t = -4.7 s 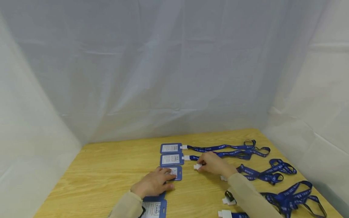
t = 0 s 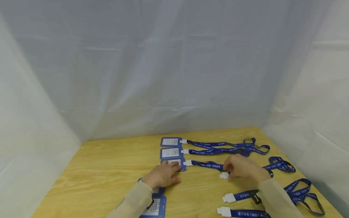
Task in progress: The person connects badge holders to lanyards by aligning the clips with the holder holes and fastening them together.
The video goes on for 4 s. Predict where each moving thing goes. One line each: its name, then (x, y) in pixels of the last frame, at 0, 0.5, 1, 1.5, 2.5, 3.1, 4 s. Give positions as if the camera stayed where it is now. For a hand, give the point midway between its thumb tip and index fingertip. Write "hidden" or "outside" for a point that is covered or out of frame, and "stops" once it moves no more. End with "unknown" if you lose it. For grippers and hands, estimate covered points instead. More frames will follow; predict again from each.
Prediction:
blue badge holder: (152, 186) (152, 186) (152, 186) (152, 187) (157, 184) (161, 184) (166, 182)
blue lanyard with white clip: (265, 168) (264, 169) (263, 169) (263, 168) (262, 168) (261, 168) (257, 168)
left hand: (178, 171) (176, 171) (166, 173) (157, 185) (158, 190) (163, 189) (168, 189)
right hand: (219, 173) (218, 175) (216, 173) (215, 172) (213, 170) (211, 170) (206, 171)

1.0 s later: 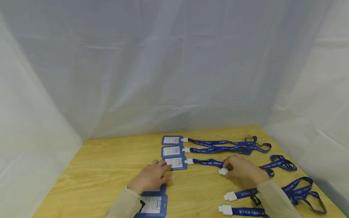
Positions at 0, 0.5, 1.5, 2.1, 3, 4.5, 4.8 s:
blue badge holder: (153, 185) (153, 185) (158, 183) (162, 182) (167, 181) (171, 180) (172, 180)
blue lanyard with white clip: (264, 167) (264, 167) (263, 167) (262, 167) (258, 167) (255, 167) (254, 167)
left hand: (168, 171) (158, 183) (159, 188) (164, 188) (169, 188) (174, 186) (175, 186)
right hand: (217, 172) (216, 170) (214, 169) (212, 168) (207, 170) (202, 171) (200, 172)

